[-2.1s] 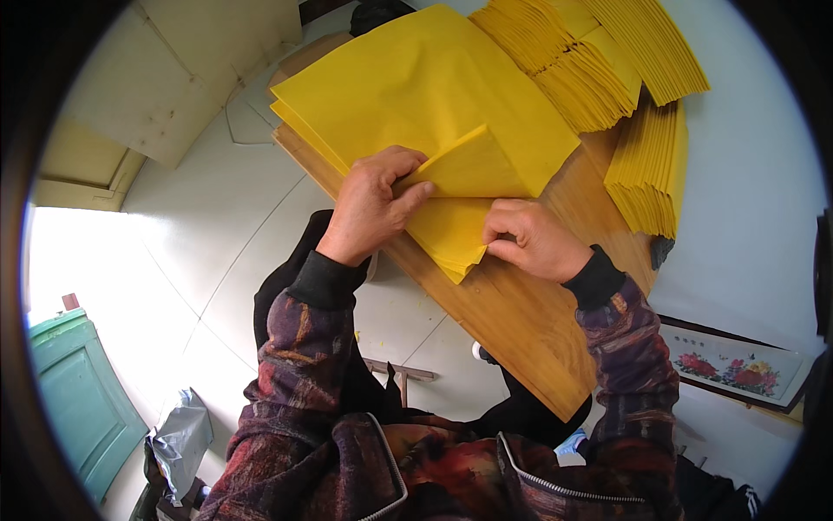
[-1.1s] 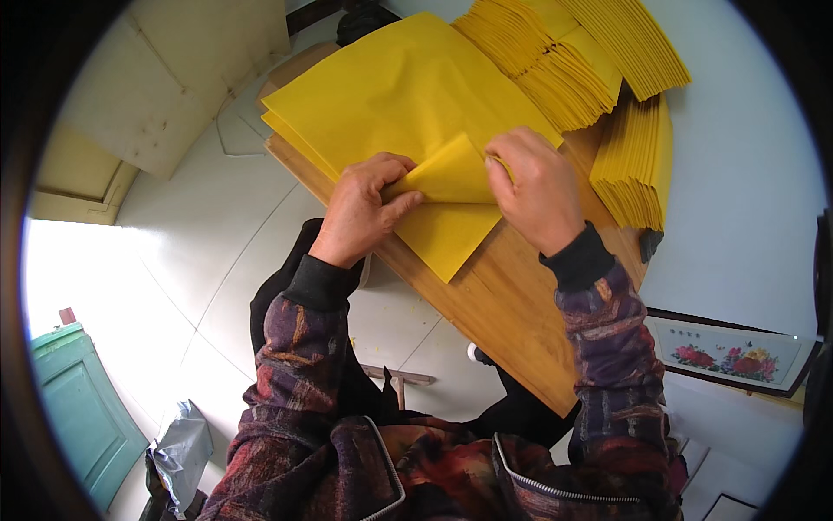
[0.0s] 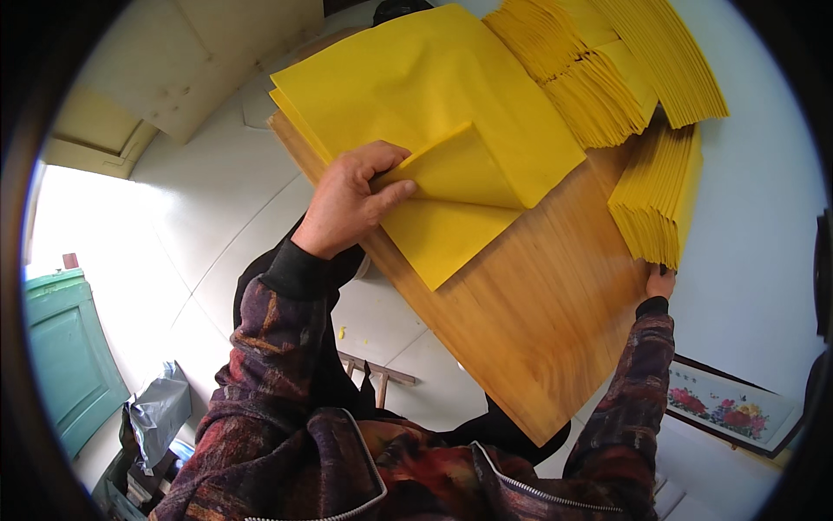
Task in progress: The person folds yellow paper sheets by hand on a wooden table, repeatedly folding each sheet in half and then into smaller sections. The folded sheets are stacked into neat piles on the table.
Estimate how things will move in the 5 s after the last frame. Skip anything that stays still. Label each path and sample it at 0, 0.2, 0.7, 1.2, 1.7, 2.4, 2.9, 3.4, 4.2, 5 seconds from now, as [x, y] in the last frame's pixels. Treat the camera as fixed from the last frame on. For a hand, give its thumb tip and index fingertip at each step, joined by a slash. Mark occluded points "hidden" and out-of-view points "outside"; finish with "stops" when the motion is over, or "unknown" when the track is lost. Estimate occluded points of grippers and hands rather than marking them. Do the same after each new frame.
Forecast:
right hand: [655, 264]/[666, 258] [657, 267]/[666, 266] [657, 271]/[661, 276] [510, 288]/[514, 273] [480, 261]/[474, 253] [487, 228]/[494, 227] [489, 249]/[491, 234] [475, 259]/[478, 256] [495, 181]/[503, 179] [479, 256]/[480, 251]

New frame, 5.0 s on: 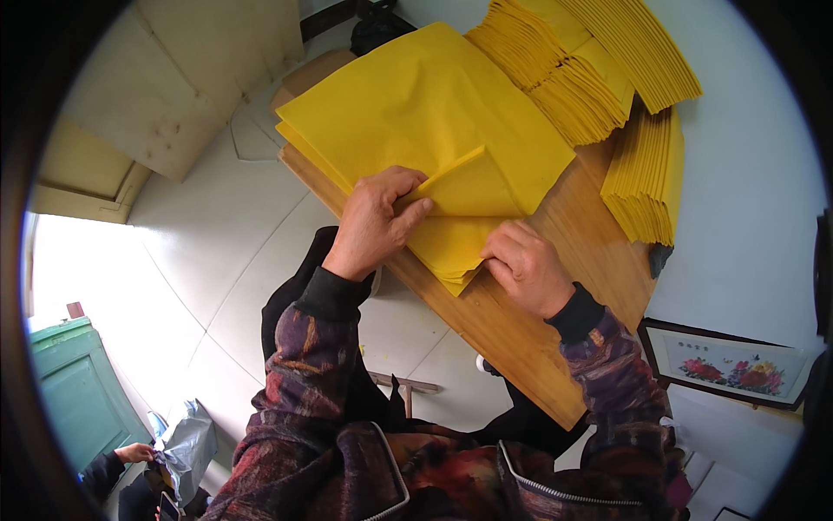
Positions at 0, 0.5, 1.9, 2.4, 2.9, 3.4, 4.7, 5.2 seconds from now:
batch of yellow paper sheets: [426, 120] [429, 116] [455, 125] [451, 123] [448, 113] [449, 112] [476, 133] [569, 313]
left hand: [424, 203]/[420, 187] [423, 203]/[421, 189] [414, 219]/[419, 198] [398, 204]/[425, 180] [413, 196]/[423, 180] [422, 202]/[424, 188] [374, 188]/[404, 169] [497, 346]/[517, 341]
right hand: [492, 260]/[493, 256] [493, 254]/[494, 249] [490, 216]/[499, 198] [489, 204]/[491, 192] [490, 201]/[494, 188] [475, 207]/[485, 193] [482, 233]/[486, 211] [572, 379]/[577, 374]

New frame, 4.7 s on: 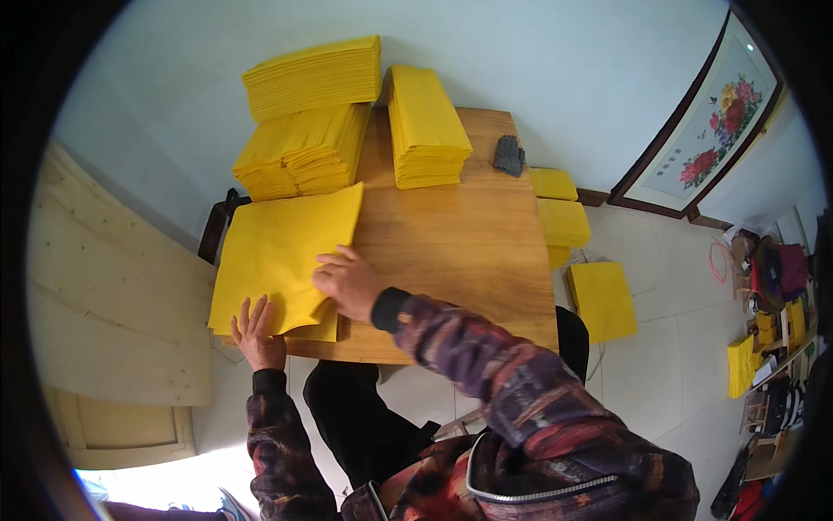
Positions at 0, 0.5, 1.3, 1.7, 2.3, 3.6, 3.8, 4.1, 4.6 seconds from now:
batch of yellow paper sheets: [284, 254] [448, 281] [453, 276] [447, 279] [451, 279] [448, 291] [449, 296] [447, 293] [444, 303]
left hand: [274, 324]/[275, 303] [416, 349]/[424, 334] [389, 354]/[405, 335] [400, 357]/[412, 337] [396, 347]/[407, 330] [448, 357]/[440, 336] [445, 359]/[440, 336] [449, 363]/[446, 341] [447, 360]/[449, 339]
right hand: [339, 296]/[322, 285] [526, 316]/[520, 309] [433, 315]/[420, 288] [397, 269]/[388, 244] [488, 343]/[484, 322] [467, 358]/[474, 339] [472, 362]/[475, 344] [476, 358]/[477, 333] [484, 353]/[477, 333]

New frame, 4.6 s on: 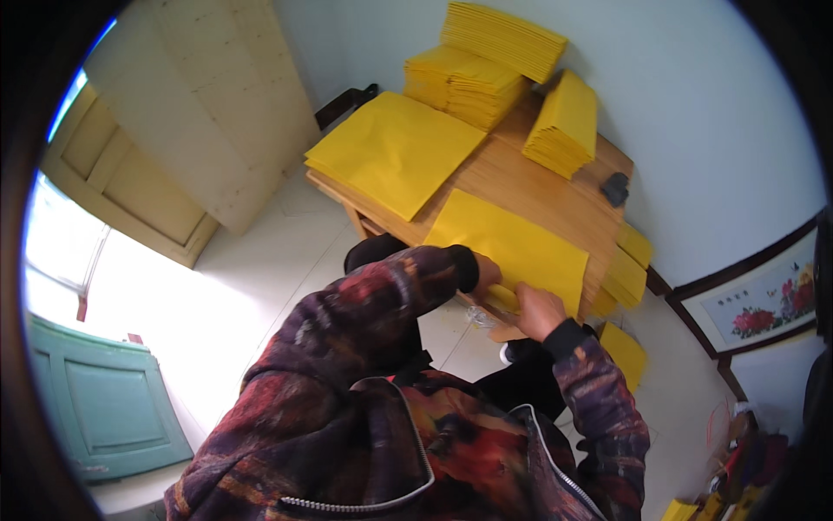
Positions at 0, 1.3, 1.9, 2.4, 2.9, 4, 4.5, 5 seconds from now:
batch of yellow paper sheets: [508, 257] [500, 298] [494, 309] [486, 299] [476, 311] [468, 279] [545, 197] [539, 237]
left hand: [479, 304]/[490, 290] [472, 293]/[484, 275] [461, 312]/[473, 291] [450, 313]/[463, 295] [447, 309]/[462, 291] [463, 324]/[466, 301] [559, 264]/[556, 246] [545, 270]/[541, 261]
right hand: [511, 317]/[516, 298] [517, 328]/[521, 310] [511, 337]/[515, 311] [504, 338]/[508, 307] [494, 352]/[496, 331] [486, 347]/[491, 319] [501, 269]/[514, 233] [504, 262]/[505, 248]

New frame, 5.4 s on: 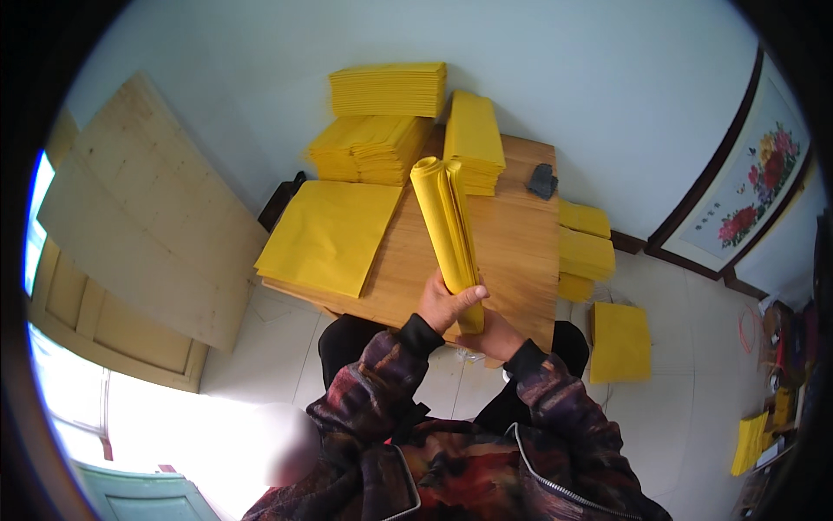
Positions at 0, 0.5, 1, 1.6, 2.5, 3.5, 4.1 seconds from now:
batch of yellow paper sheets: [453, 250] [449, 262] [406, 272] [468, 270] [478, 246] [482, 323] [459, 352]
left hand: [481, 289]/[475, 272] [485, 293]/[474, 281] [455, 296]/[446, 266] [471, 299]/[451, 267] [493, 295]/[492, 251] [445, 369]/[459, 343] [422, 385]/[437, 365]
right hand: [456, 340]/[457, 318] [448, 324]/[450, 291] [479, 293]/[482, 275] [483, 239]/[486, 233] [452, 262]/[464, 239] [487, 320]/[473, 300] [489, 356]/[481, 340]

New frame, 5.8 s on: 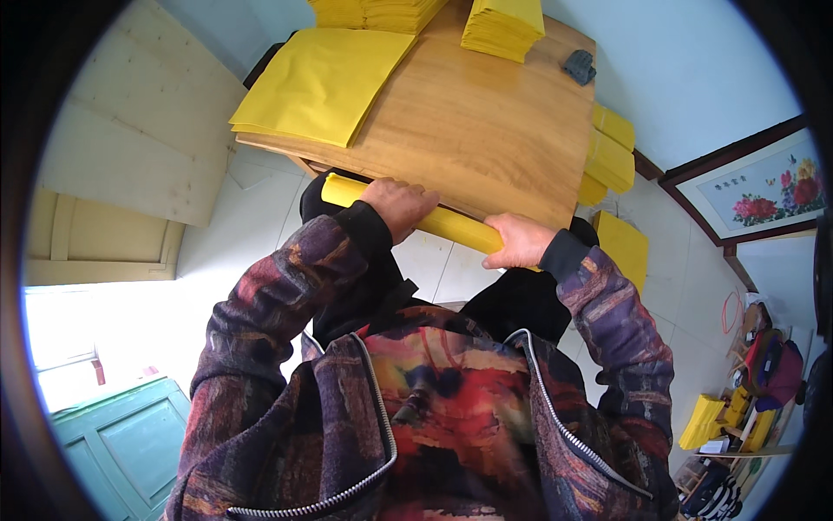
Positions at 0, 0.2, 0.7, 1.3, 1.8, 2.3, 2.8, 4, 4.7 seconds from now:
batch of yellow paper sheets: [440, 221] [443, 206] [453, 180] [470, 167] [493, 126] [486, 119] [480, 141] [494, 137] [488, 138]
left hand: [414, 211]/[419, 206] [412, 200]/[420, 189] [425, 172]/[432, 163] [447, 155]/[454, 146] [467, 126]/[490, 105] [473, 192]/[488, 153] [453, 232]/[472, 181] [371, 123]/[373, 114] [374, 127]/[375, 119]
right hand: [486, 264]/[488, 242] [484, 239]/[490, 218] [496, 190]/[495, 183] [513, 169]/[514, 170] [527, 126]/[526, 127] [532, 95]/[530, 97] [536, 86]/[534, 87] [584, 180]/[583, 170] [574, 189]/[579, 179]

